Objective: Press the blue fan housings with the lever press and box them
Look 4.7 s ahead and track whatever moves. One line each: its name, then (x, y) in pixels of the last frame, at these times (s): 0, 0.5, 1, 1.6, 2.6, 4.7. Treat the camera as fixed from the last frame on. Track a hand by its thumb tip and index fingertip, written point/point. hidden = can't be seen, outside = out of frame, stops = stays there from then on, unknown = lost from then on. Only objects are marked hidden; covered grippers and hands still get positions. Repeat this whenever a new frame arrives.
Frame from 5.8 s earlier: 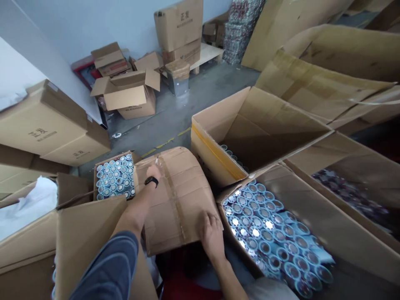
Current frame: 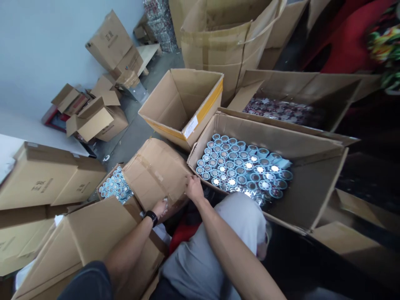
cardboard box of blue plastic rings: (157, 178) (157, 177) (158, 177) (158, 177) (157, 178) (150, 186)
small white box cutter: (166, 203) hidden hidden (176, 207) (176, 207) (180, 205)
right hand: (183, 183)/(186, 177) (184, 184)/(186, 177) (177, 192)/(181, 190) (175, 211)/(179, 212) (176, 212)/(181, 210) (174, 214)/(180, 208)

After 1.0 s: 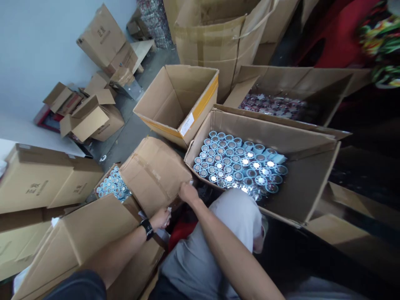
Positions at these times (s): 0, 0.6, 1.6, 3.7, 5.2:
cardboard box of blue plastic rings: (155, 176) (155, 176) (155, 177) (147, 186) (150, 182)
right hand: (174, 191)/(178, 188) (173, 209)/(178, 210) (174, 210)/(179, 208) (173, 212)/(178, 207) (181, 173)/(181, 172)

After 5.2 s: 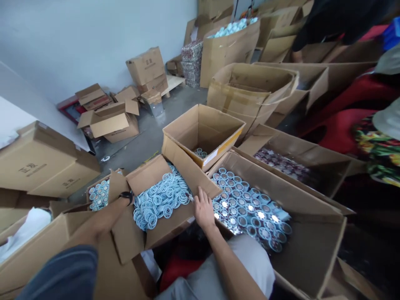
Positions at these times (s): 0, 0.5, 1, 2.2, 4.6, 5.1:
cardboard box of blue plastic rings: (160, 200) (161, 194) (159, 195) hidden (160, 201) (162, 189)
small white box cutter: hidden (195, 199) (194, 199) hidden (198, 222) (186, 225)

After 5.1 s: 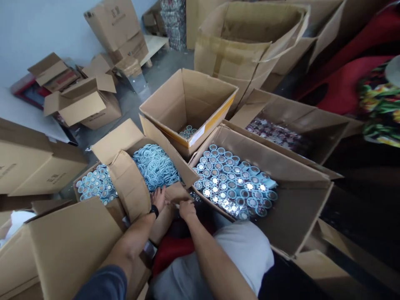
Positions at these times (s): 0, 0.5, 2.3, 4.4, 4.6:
cardboard box of blue plastic rings: (150, 175) (151, 181) (149, 186) hidden hidden
small white box cutter: (177, 206) (162, 225) (171, 207) hidden hidden
left hand: (170, 200)/(166, 188) (158, 218)/(156, 213) unknown
right hand: (176, 209)/(180, 206) (164, 226)/(167, 224) (171, 213)/(173, 206) unknown

